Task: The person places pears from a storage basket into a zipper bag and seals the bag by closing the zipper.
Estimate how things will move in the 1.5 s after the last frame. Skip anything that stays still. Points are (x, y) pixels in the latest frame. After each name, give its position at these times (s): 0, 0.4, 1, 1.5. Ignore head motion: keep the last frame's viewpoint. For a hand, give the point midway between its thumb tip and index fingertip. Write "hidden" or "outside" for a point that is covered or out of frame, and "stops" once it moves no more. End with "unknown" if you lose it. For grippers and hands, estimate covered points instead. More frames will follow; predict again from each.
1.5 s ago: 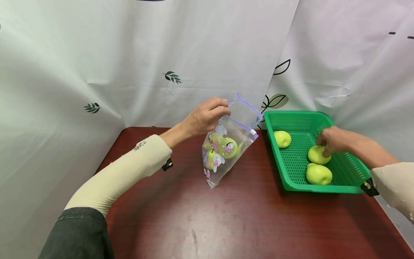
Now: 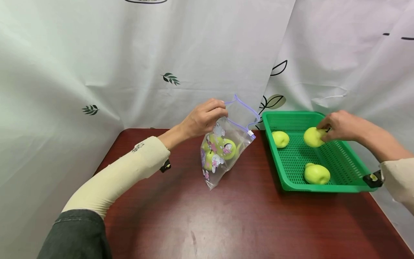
green pear: (314, 137) (312, 130) (304, 123) hidden
right hand: (322, 136) (321, 130) (313, 122) unknown

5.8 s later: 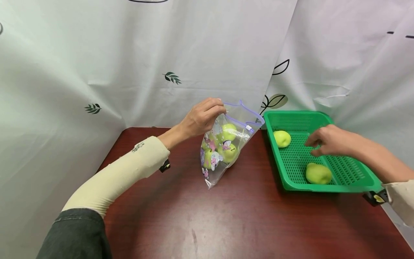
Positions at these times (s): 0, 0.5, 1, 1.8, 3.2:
right hand: (311, 154) (318, 169) (321, 173) (319, 177) unknown

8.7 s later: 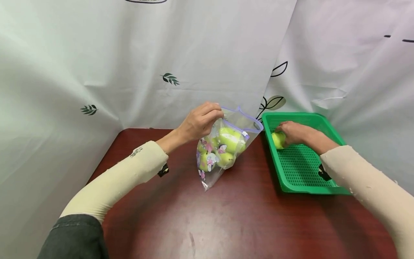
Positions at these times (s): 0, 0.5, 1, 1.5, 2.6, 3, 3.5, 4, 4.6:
green pear: (279, 140) (279, 140) (280, 141) (281, 141) (281, 138) (283, 133) (283, 122) (275, 112) hidden
right hand: (280, 140) (279, 141) (279, 142) (281, 143) (282, 140) (285, 134) (284, 123) (277, 111) unknown

